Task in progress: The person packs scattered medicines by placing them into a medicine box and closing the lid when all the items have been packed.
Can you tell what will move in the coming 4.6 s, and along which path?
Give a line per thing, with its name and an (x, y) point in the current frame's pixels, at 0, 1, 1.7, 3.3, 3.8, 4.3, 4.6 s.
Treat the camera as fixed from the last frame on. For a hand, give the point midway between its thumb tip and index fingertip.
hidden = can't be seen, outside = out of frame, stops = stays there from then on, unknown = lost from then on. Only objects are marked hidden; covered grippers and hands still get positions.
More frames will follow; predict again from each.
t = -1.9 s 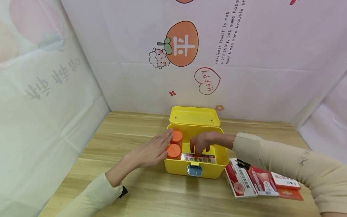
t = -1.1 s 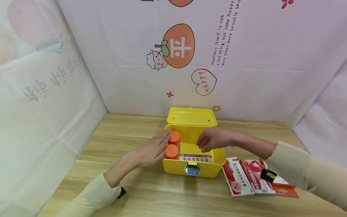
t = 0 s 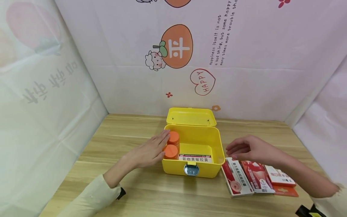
orange and white bandage box with hang tab: (280, 177) (280, 177) (280, 177) hidden hidden (283, 169) (280, 168)
right hand: (231, 154) (259, 161) (278, 161) unknown

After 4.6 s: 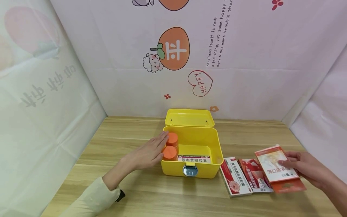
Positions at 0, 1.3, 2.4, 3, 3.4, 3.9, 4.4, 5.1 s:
orange and white bandage box with hang tab: (277, 166) (259, 166) (240, 159) (230, 153) (224, 148) (213, 141) (203, 139) (197, 146)
right hand: (285, 157) (265, 156) (241, 150) (231, 146) (224, 139) (213, 133) (204, 131) (197, 138)

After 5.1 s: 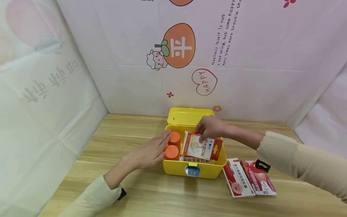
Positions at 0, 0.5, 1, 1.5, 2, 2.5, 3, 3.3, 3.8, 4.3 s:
orange and white bandage box with hang tab: (200, 147) (198, 153) (197, 157) stops
right hand: (200, 139) (198, 148) (197, 154) (197, 148) (208, 144) (222, 146) (232, 150) (239, 152) (248, 157) (258, 162)

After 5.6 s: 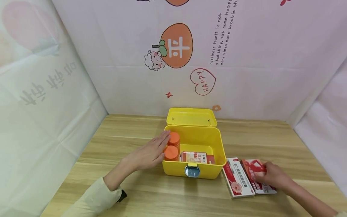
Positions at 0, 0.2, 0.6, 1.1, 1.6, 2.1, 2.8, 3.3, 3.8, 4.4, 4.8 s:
red medicine box with figure graphic: (258, 175) (258, 175) (258, 173) (260, 172) (263, 170) (264, 169) (262, 168) (260, 167) (254, 163) (244, 159) (237, 155)
right hand: (260, 174) (261, 172) (260, 168) (265, 166) (268, 165) (269, 164) unknown

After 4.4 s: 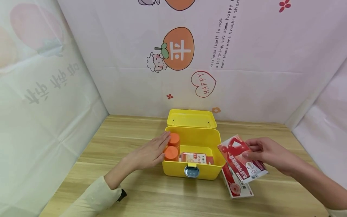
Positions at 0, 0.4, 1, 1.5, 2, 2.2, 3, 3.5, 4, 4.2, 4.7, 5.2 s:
red medicine box with figure graphic: (243, 159) (236, 155) (226, 151) (218, 147) (209, 143) (207, 142) (202, 148) (199, 153) (197, 154) (197, 155) stops
right hand: (244, 152) (238, 148) (227, 144) (220, 141) (212, 136) (210, 135) (203, 141) (200, 146) (197, 149) (197, 151) stops

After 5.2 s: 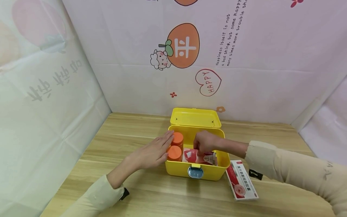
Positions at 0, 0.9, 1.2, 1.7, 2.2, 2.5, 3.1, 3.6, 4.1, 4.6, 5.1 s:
right hand: (199, 153) (210, 147) (216, 145) (227, 146) (235, 151) (239, 154) (245, 164) (248, 171) (246, 171) (241, 172) (241, 171)

